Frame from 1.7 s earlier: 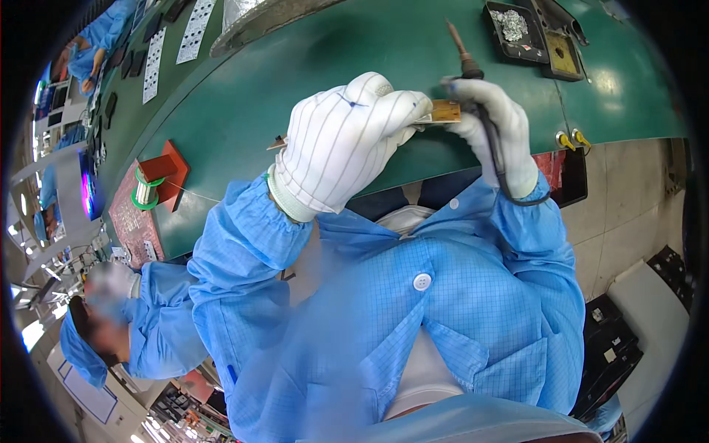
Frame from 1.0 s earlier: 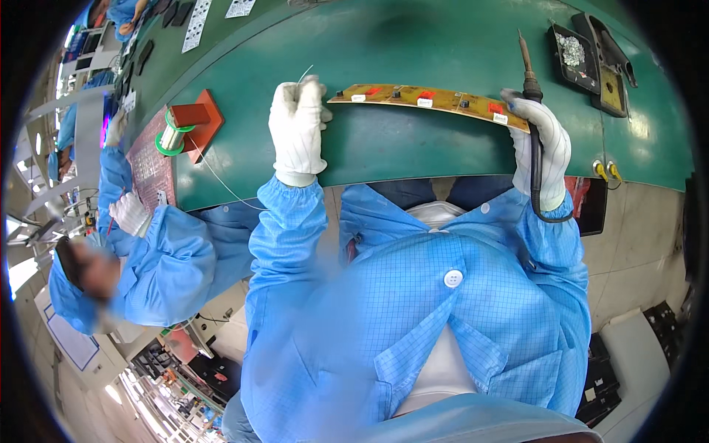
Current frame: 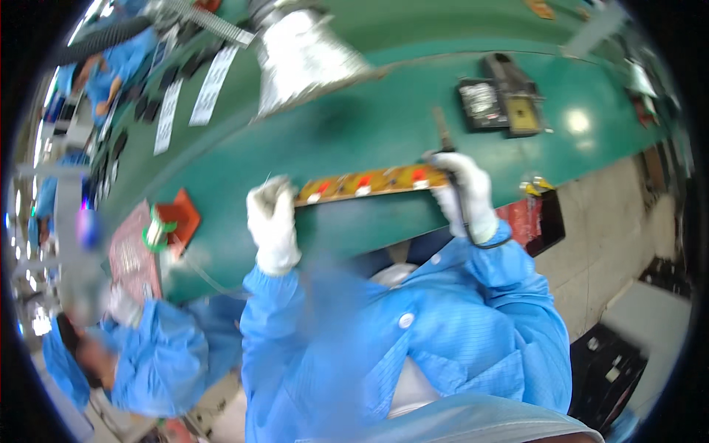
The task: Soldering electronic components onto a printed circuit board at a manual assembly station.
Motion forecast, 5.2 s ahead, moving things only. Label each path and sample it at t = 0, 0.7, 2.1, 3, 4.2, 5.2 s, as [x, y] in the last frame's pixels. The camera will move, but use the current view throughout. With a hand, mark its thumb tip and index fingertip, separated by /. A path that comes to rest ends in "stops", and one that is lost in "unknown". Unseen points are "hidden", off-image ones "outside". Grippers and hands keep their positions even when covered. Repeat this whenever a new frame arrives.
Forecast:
soldering iron: [448, 150] [438, 154] [436, 149] [458, 154] [531, 25] [624, 56]
long white and amber circuit board: [368, 183] [361, 174] [207, 77] hidden [264, 50] [264, 50]
long white and amber circuit board: hidden outside outside outside outside [561, 27]
thin silver solder wire: [211, 280] [214, 289] hidden [201, 243] hidden hidden
left hand: [283, 191]/[279, 184] [296, 195]/[286, 198] [193, 107]/[188, 106] [259, 81]/[249, 96] [259, 129]/[249, 120] [264, 85]/[247, 89]
right hand: [434, 176]/[437, 160] [420, 166]/[431, 144] [429, 181]/[432, 170] [452, 176]/[456, 163] [523, 16]/[534, 11] [607, 46]/[610, 38]

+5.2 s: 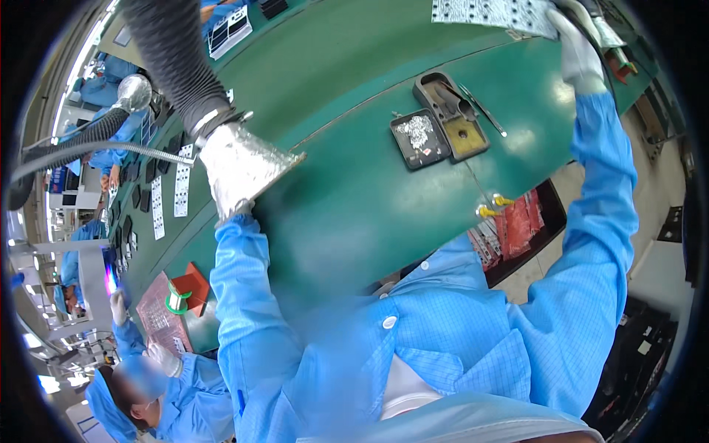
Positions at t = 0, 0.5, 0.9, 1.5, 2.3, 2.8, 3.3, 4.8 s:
soldering iron: [576, 20] [482, 199] [403, 193] [407, 192] [404, 200] [387, 202] [379, 180] [343, 199]
long white and amber circuit board: [495, 11] [410, 188] [279, 217] [276, 232] [289, 238] [292, 246] [288, 256] [288, 256]
thin silver solder wire: hidden [215, 313] [226, 338] [216, 329] [213, 338] [212, 342] [209, 320] [214, 305]
left hand: [232, 160]/[220, 164] [247, 194]/[238, 195] [257, 247]/[248, 247] [257, 255]/[240, 250] [266, 267]/[248, 259] [266, 274]/[246, 260] [254, 274]/[251, 275] [305, 247]/[294, 242]
right hand: [552, 15]/[554, 3] [462, 204]/[478, 182] [388, 204]/[389, 191] [393, 193]/[397, 178] [395, 207]/[394, 196] [385, 216]/[381, 207] [383, 189]/[375, 180] [351, 201]/[344, 193]

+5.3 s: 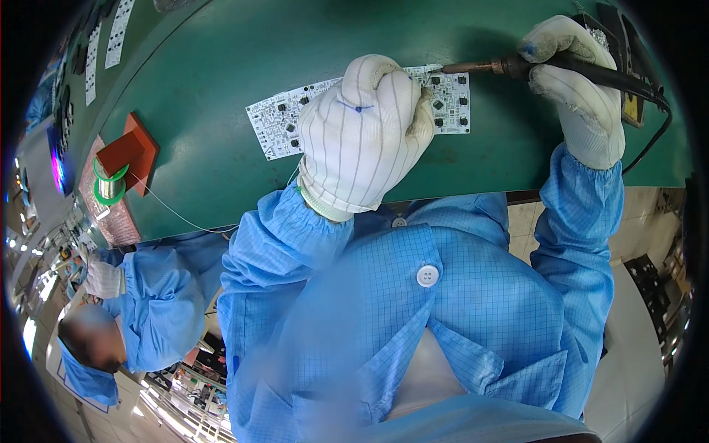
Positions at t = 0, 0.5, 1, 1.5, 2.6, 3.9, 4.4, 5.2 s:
soldering iron: [523, 68] [535, 71] [578, 105] [570, 102] [611, 107] [516, 124] [515, 119] [521, 119]
long white and amber circuit board: [357, 109] [357, 109] [357, 109] [357, 109] [375, 118] [366, 114] [365, 114] [428, 114]
thin silver solder wire: [177, 214] [185, 219] [149, 208] [149, 211] hidden [174, 249] [171, 247] [177, 244]
left hand: [410, 96]/[401, 85] [445, 97]/[424, 75] [459, 106]/[452, 57] [461, 122]/[453, 71] [427, 106]/[422, 72] [313, 151]/[307, 141] [285, 149]/[274, 155] [332, 135]/[321, 136]
right hand: [543, 78]/[525, 57] [550, 92]/[539, 55] [596, 123]/[595, 99] [588, 131]/[584, 99] [619, 125]/[626, 113] [521, 140]/[536, 121] [522, 138]/[534, 118] [531, 138]/[541, 120]

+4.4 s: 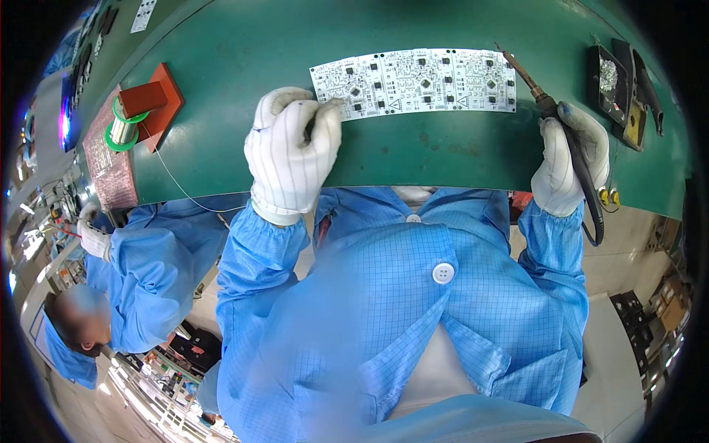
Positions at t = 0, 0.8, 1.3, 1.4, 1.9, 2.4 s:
soldering iron: [547, 106] [552, 107] [547, 102] [548, 102] [585, 96] [594, 83]
long white and amber circuit board: [417, 82] [478, 88] [472, 85] [473, 85] [475, 86] [459, 60]
thin silver solder wire: [183, 190] [191, 186] [188, 186] [188, 187] [187, 181] [174, 175]
left hand: [330, 105]/[319, 108] [382, 98]/[372, 95] [371, 100]/[361, 98] [371, 100]/[361, 98] [382, 88]/[357, 86] [336, 77]/[307, 69]
right hand: [553, 124]/[563, 107] [560, 125]/[569, 110] [555, 122]/[563, 107] [557, 119]/[567, 104] [569, 96]/[574, 84] [566, 98]/[586, 84]

